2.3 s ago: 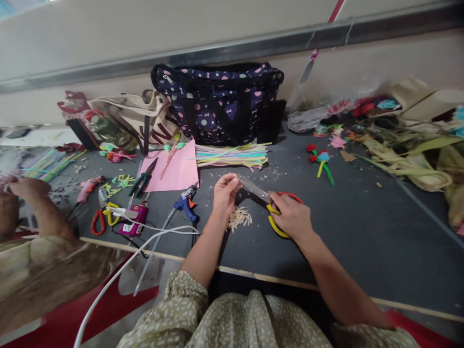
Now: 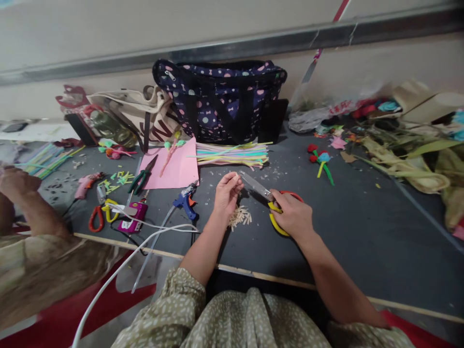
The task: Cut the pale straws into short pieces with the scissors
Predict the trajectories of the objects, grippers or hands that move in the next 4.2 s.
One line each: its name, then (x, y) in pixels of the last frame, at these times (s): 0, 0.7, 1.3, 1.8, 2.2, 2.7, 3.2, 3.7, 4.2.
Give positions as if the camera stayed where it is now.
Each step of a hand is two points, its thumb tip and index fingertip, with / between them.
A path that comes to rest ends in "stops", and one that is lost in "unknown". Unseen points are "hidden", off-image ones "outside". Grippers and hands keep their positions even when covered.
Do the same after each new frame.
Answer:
large scissors with red and yellow handles: (272, 198) (271, 199) (269, 199) (268, 200) (267, 200) (277, 196) (282, 211) (284, 223) hidden
short pale straw piece: (239, 175) (238, 177) (238, 177) (239, 178) (238, 177) (235, 175) (231, 205) hidden hidden
left hand: (238, 178)/(235, 175) (240, 179)/(236, 175) (239, 179)/(235, 176) (240, 181)/(237, 178) (241, 180)/(237, 178) (235, 177)/(233, 173) (227, 209)/(231, 202) (245, 201)/(242, 188) (251, 196)/(254, 191)
right hand: (275, 206)/(271, 193) (275, 206)/(271, 193) (274, 207)/(269, 194) (272, 207)/(268, 194) (272, 208)/(267, 196) (280, 204)/(279, 189) (288, 219)/(285, 202) (289, 229)/(287, 211) unknown

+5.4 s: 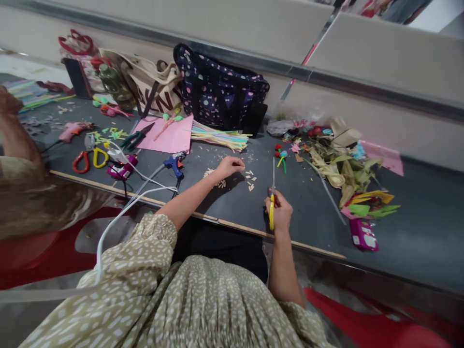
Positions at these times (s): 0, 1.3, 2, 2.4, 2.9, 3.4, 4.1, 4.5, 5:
large scissors with red and yellow handles: (273, 192) (243, 175) stops
short pale straw piece: (243, 168) (223, 149) stops
left hand: (245, 169)/(244, 168) (223, 151)/(223, 150) stops
right hand: (269, 199)/(272, 190) (245, 180)/(243, 169) stops

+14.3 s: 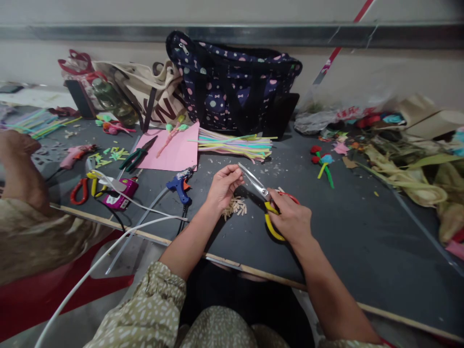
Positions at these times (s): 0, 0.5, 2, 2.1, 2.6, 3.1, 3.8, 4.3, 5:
large scissors with red and yellow handles: (270, 197) (276, 194) (309, 188) (313, 187) (312, 179) (314, 179) (314, 179) (312, 180) (298, 188)
short pale straw piece: hidden hidden hidden hidden hidden hidden hidden (273, 185) (262, 175)
left hand: (243, 171)/(238, 168) (242, 171)/(239, 168) (256, 188)/(261, 179) (264, 190)/(269, 182) (269, 189)/(274, 189) (272, 182)/(272, 183) (270, 187)/(274, 187) (268, 186)/(271, 183) (265, 181)/(263, 181)
right hand: (274, 205)/(269, 191) (275, 204)/(275, 186) (302, 195)/(306, 181) (304, 195)/(310, 179) (306, 193)/(311, 178) (307, 193)/(313, 177) (307, 193)/(313, 177) (305, 194)/(310, 178) (294, 199)/(298, 182)

